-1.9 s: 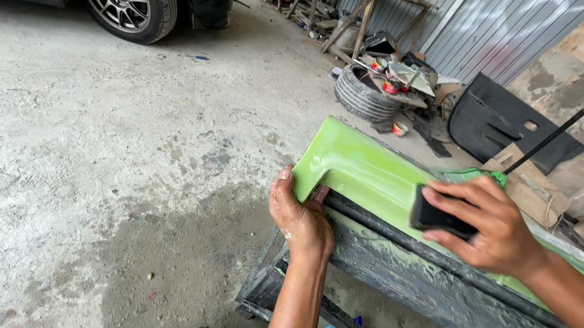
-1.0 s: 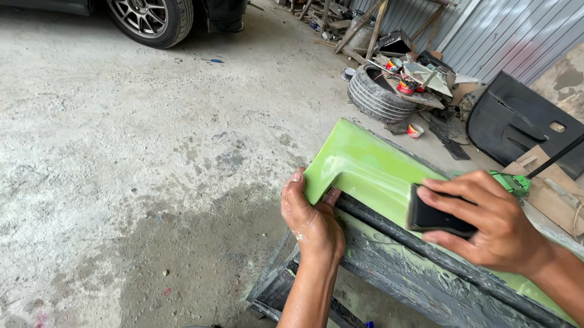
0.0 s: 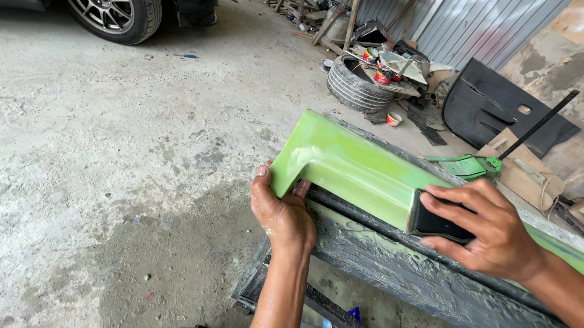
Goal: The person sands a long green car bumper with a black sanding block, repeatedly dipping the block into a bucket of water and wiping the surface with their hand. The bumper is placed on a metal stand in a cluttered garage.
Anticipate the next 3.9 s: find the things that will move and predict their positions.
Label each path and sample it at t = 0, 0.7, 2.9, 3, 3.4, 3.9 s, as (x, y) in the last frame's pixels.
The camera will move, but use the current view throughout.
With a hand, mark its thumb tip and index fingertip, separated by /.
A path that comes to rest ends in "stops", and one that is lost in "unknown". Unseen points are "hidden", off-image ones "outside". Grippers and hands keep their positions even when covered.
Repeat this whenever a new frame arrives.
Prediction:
black sanding block: (442, 218) (338, 163) hidden outside outside outside
long green car bumper: (403, 186) (424, 193) (441, 218) stops
left hand: (263, 177)/(268, 171) (264, 173)/(273, 172) (489, 284)/(496, 214) (469, 267)/(422, 185) (384, 225)/(334, 155) (394, 248)/(410, 190)
right hand: (426, 246)/(427, 204) (321, 190)/(322, 153) unknown

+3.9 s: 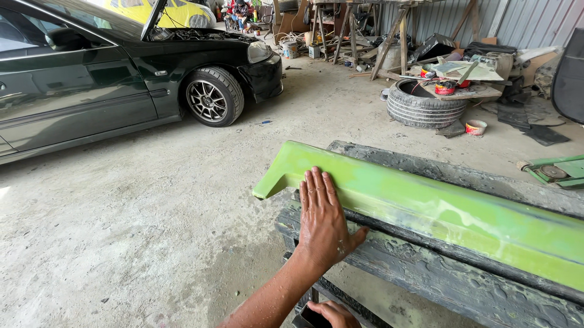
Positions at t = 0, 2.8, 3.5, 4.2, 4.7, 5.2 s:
black sanding block: (311, 318) hidden (307, 272) (395, 200) (332, 183) (315, 175)
long green car bumper: (426, 209) (426, 209) (426, 209) (413, 193) (403, 195) (401, 202)

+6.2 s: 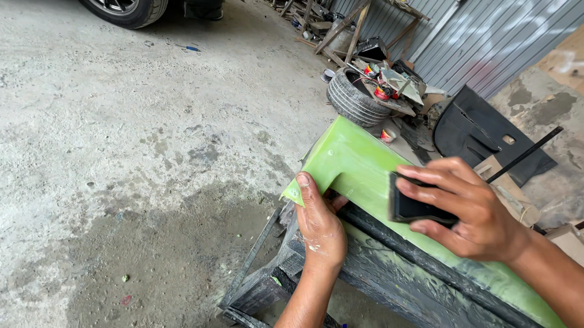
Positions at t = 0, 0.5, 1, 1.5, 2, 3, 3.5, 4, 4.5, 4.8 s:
black sanding block: (421, 201) (430, 214) (359, 159) (366, 145) (355, 149) (361, 146) (327, 179) (349, 137) (344, 130) (330, 156)
long green car bumper: (429, 223) (432, 222) (444, 223) (476, 225) (477, 224) (470, 222) (465, 223) (472, 227) (475, 226) (472, 220)
left hand: (301, 184)/(321, 169) (304, 187)/(328, 171) (279, 186)/(326, 163) (285, 182)/(324, 169) (287, 180)/(324, 169) (287, 179)/(325, 170) (286, 177)/(324, 166) (286, 179)/(326, 166) (274, 185)/(328, 163) (278, 178)/(329, 161)
right hand: (410, 231)/(401, 187) (414, 238)/(408, 200) (360, 168)/(354, 134) (360, 161)/(359, 130) (349, 166)/(351, 137) (349, 166)/(355, 139) (329, 182)/(328, 153) (339, 154)/(341, 127) (336, 146)/(333, 118) (323, 173)/(320, 145)

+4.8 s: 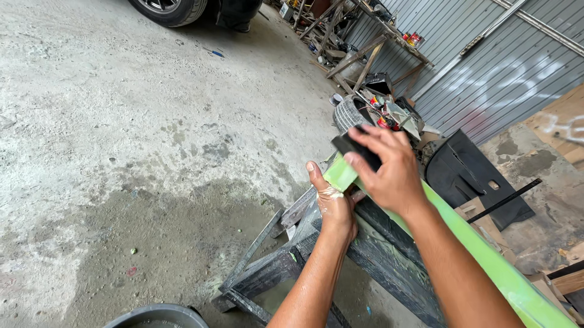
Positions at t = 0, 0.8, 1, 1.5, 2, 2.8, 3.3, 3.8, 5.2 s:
black sanding block: (357, 150) (367, 148) (371, 136) (362, 156) (357, 133) (368, 157) (367, 134) (420, 197) (448, 224)
long green car bumper: (452, 232) (453, 233) (446, 235) (432, 231) (425, 231) (438, 231) (438, 238) (438, 237) (422, 239)
left hand: (309, 165)/(347, 161) (306, 169)/(343, 163) (308, 168)/(345, 163) (309, 167)/(347, 162) (306, 171)/(343, 164) (308, 170)/(343, 165) (307, 170)/(341, 164) (308, 172)/(340, 167) (306, 178)/(331, 172)
right hand: (350, 163)/(350, 142) (358, 164)/(358, 144) (361, 152)/(361, 133) (356, 170)/(353, 148) (355, 155)/(354, 138) (359, 168)/(360, 147) (359, 150)/(361, 135) (407, 212)/(408, 190) (436, 238)/(431, 215)

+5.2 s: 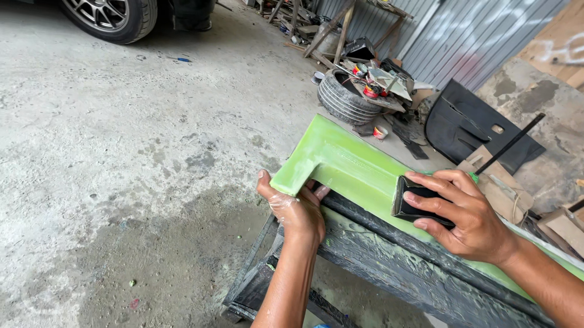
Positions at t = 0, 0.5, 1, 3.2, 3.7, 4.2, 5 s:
black sanding block: (422, 202) (342, 160) (301, 189) hidden hidden (264, 327) (356, 136)
long green car bumper: (420, 208) (419, 198) (427, 209) (423, 213) (423, 213) (423, 213) (405, 194)
left hand: (264, 181)/(292, 168) (261, 178)/(298, 162) (256, 182)/(305, 171) unknown
right hand: (413, 220)/(403, 196) (334, 176)/(327, 157) (297, 217)/(290, 183) unknown

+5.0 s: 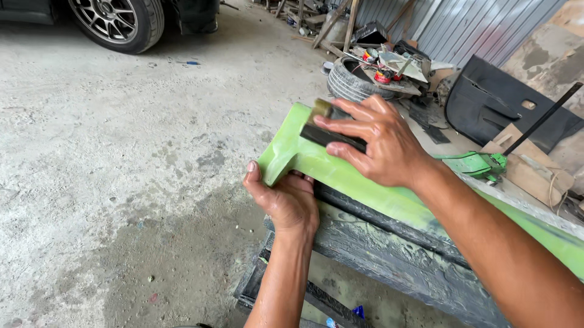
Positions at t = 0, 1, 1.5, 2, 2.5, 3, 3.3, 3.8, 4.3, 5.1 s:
black sanding block: (332, 128) (289, 110) (279, 156) (287, 108) (327, 165) (308, 109) (315, 117) (344, 178) (361, 141) (394, 145)
long green car bumper: (411, 190) (404, 196) (434, 194) (417, 194) (437, 196) (418, 201) (421, 197) (426, 195) (420, 197) (432, 213)
left hand: (250, 168)/(276, 152) (247, 174)/(280, 149) (240, 180)/(272, 146) (245, 178)/(271, 155) (243, 177)/(272, 155) (245, 182)/(276, 159) (245, 176)/(273, 158) (231, 178)/(264, 153) (238, 176)/(275, 155) (320, 165)/(317, 174)
right hand: (329, 152)/(322, 131) (288, 131)/(290, 108) (280, 178)/(269, 152) (285, 128)/(289, 108) (326, 187)/(318, 165) (304, 126)/(308, 108) (311, 135)/(309, 115) (341, 202)/(334, 177) (358, 163)/(358, 145) (385, 167)/(383, 147)

